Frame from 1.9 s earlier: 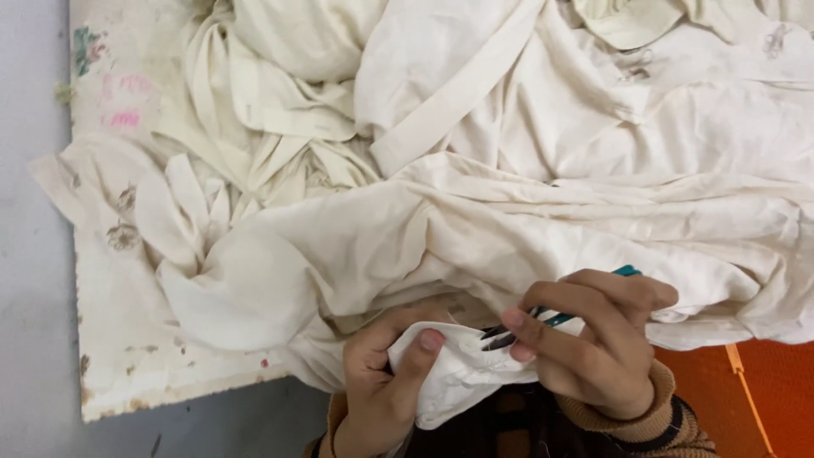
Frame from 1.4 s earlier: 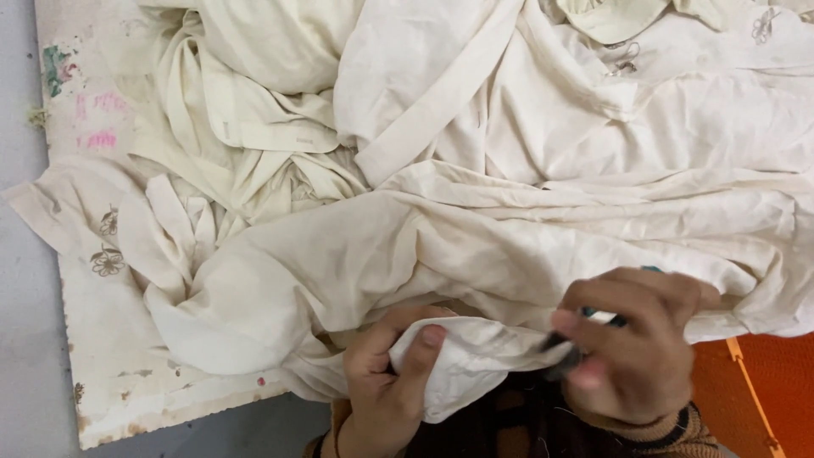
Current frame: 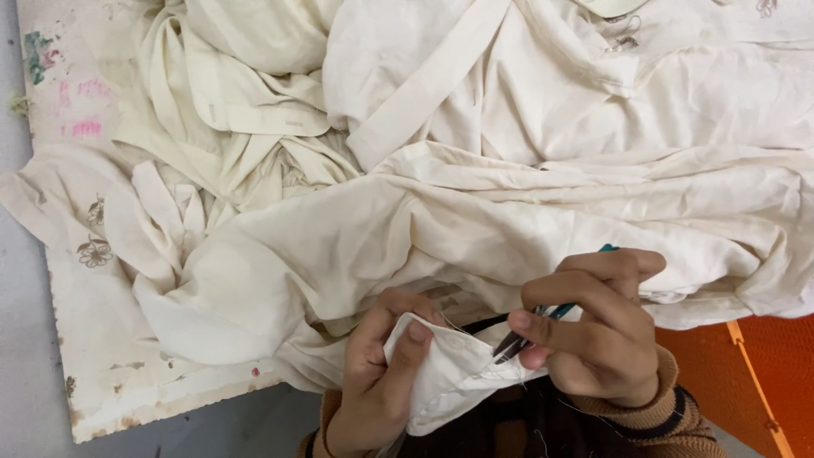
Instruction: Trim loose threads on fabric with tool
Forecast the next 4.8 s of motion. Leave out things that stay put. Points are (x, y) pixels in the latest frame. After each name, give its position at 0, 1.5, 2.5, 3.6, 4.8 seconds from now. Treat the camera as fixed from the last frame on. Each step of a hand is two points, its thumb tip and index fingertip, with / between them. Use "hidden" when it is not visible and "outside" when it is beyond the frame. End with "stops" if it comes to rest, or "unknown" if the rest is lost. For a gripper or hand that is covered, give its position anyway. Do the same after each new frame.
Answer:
teal-handled thread snips: (534, 323) (596, 343) (635, 423) (617, 327) (645, 331)
off-white long-sleeved blouse: (452, 267) (468, 271) (478, 270) (498, 276) (497, 273)
left hand: (418, 325)/(435, 325) (478, 331)/(476, 274) (472, 329)/(472, 305) (461, 343)/(493, 343) (457, 334)/(505, 323)
right hand: (530, 349)/(518, 324) (548, 324)/(542, 310) (549, 357)/(559, 340) (646, 362)/(588, 296) (555, 367)/(567, 296)

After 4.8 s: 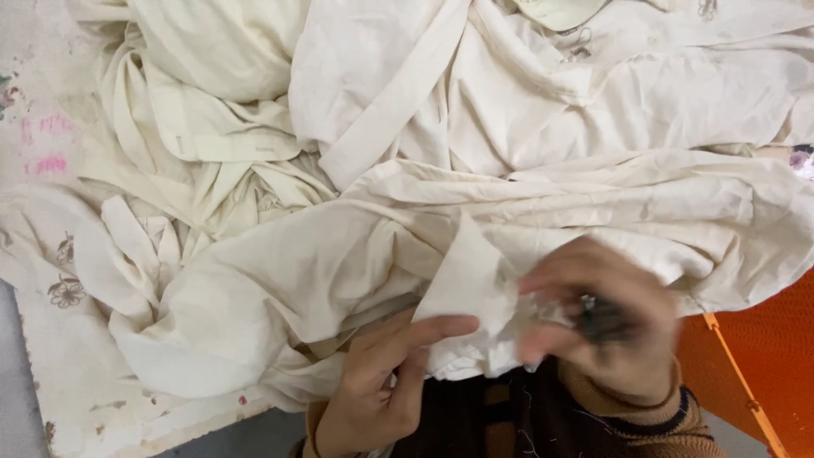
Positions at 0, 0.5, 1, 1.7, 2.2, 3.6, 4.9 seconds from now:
teal-handled thread snips: (598, 318) (583, 319) (593, 373) (491, 350) (525, 345) (627, 423) (543, 382)
off-white long-sleeved blouse: (458, 274) (445, 285) (436, 324) (435, 351) (449, 331) (455, 323) (457, 325)
left hand: (424, 337)/(468, 322) (423, 317)/(366, 271) (393, 333)/(346, 301) (441, 361)/(398, 430) (433, 350)/(392, 423) (447, 383)/(415, 331) (467, 396)/(329, 349)
right hand: (518, 361)/(526, 291) (516, 307)/(509, 291) (553, 342)/(528, 337) (469, 289)/(470, 287) (474, 334)/(469, 335) (552, 392)/(540, 391) (559, 361)/(552, 379)

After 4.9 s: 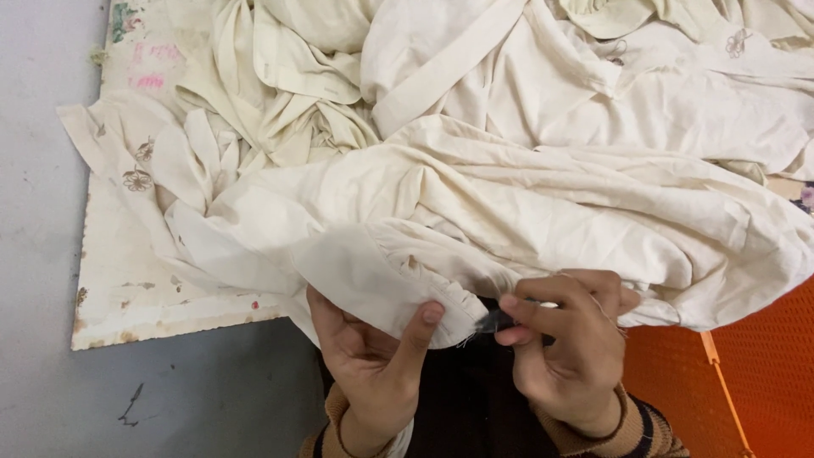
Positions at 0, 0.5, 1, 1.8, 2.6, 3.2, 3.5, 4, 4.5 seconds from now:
teal-handled thread snips: (504, 318) (527, 368) (524, 278) (539, 252) (503, 212) (599, 60) outside outside outside
off-white long-sleeved blouse: (439, 248) (432, 248) (432, 237) (426, 237) (447, 225) (471, 182) (448, 179) (477, 168) (463, 165)
left hand: (435, 307)/(331, 247) (447, 310)/(345, 250) (428, 266)/(328, 225) (429, 269)/(438, 284) (445, 218)/(464, 217) (455, 45)/(452, 72) (387, 2)/(366, 107) outside/(345, 88) outside/(348, 87)
right hand: (521, 306)/(511, 311) (457, 338)/(473, 326) (514, 281)/(526, 257) (492, 264)/(512, 228) (504, 203)/(494, 208) (470, 82)/(482, 23) outside (529, 18)/outside outside

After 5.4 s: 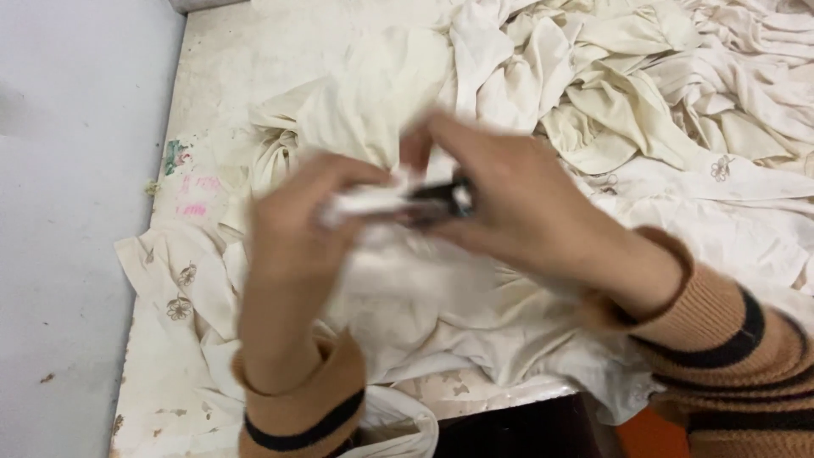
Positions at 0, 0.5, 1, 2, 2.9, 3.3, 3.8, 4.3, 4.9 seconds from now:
teal-handled thread snips: (445, 197) (565, 245) (559, 324) (601, 291) (616, 244) (555, 250) (541, 264) (599, 282) (591, 276)
off-white long-sleeved blouse: (439, 299) (444, 329) (464, 343) (491, 359) (494, 359) (509, 355) (507, 360) (470, 346) (472, 340)
left hand: (383, 191)/(387, 180) (398, 274)/(425, 257) (420, 268)/(448, 264) (483, 301)/(472, 332) (483, 291)/(516, 281) (489, 296)/(511, 269) (482, 289)/(509, 263) (444, 245)/(461, 249) (414, 259)/(443, 277)
right hand: (418, 213)/(412, 172) (533, 244)/(464, 245) (460, 284)/(460, 256) (510, 246)/(500, 252) (514, 267)/(551, 185) (553, 242)/(527, 237) (531, 244)/(531, 258) (472, 343)/(500, 249) (475, 292)/(501, 236)

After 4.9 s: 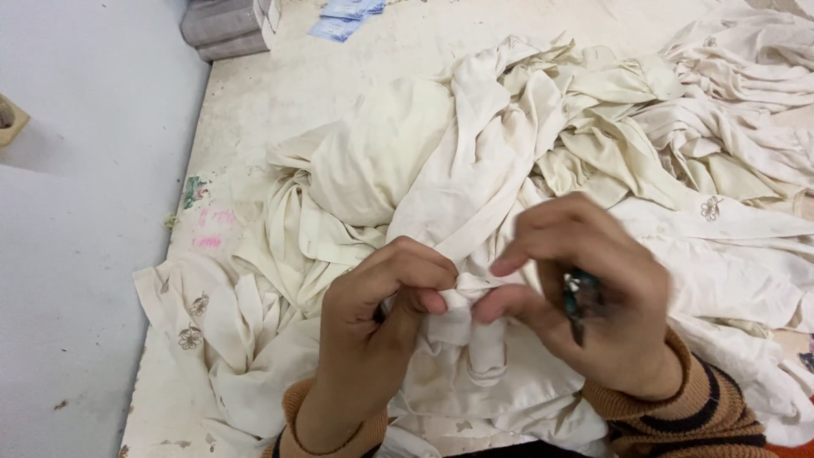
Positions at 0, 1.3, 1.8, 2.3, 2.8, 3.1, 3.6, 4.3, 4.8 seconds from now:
teal-handled thread snips: (579, 300) (642, 316) (632, 290) (738, 206) (557, 274) (547, 385) (559, 288) (503, 341) (547, 327)
off-white long-sleeved blouse: (477, 356) (505, 360) (502, 360) (510, 306) (433, 302) (433, 304) (470, 333) (453, 336) (460, 339)
left hand: (425, 284)/(451, 300) (430, 317)/(480, 326) (445, 300)/(480, 315) (434, 291)/(411, 275) (335, 217)/(322, 229) (343, 224)/(354, 254) (456, 290)/(476, 244) (432, 258)/(436, 252) (450, 259)/(456, 238)
right hand: (479, 313)/(502, 265) (541, 282)/(546, 296) (561, 290)/(547, 282) (656, 202)/(649, 186) (538, 281)/(475, 228) (470, 352)/(476, 321) (475, 297)/(489, 251) (469, 290)/(462, 260) (480, 289)/(526, 279)

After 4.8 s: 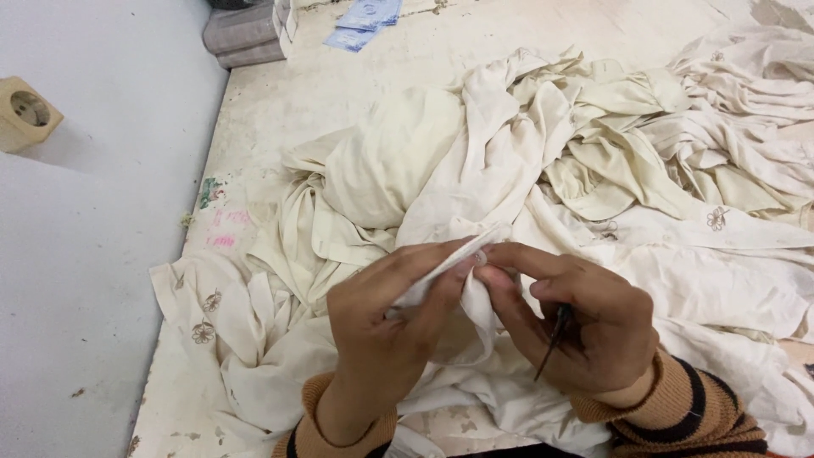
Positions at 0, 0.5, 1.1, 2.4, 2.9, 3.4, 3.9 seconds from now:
teal-handled thread snips: (556, 333) (519, 295) (561, 283) (598, 338) (660, 229) hidden hidden
off-white long-sleeved blouse: (471, 343) (455, 333) (451, 303) (481, 322) (494, 316) (565, 320) (446, 303)
left hand: (463, 265)/(469, 245) (426, 266)/(432, 237) (514, 333)/(481, 272) (445, 278)/(445, 241) (459, 268)/(418, 313) (509, 227)/(512, 206) (500, 236)/(498, 186)
right hand: (491, 295)/(536, 287) (464, 252)/(461, 234) (511, 243)/(504, 247) (494, 366)/(513, 280) (584, 195)/(580, 168) (480, 299)/(479, 278) (468, 197)/(466, 212)

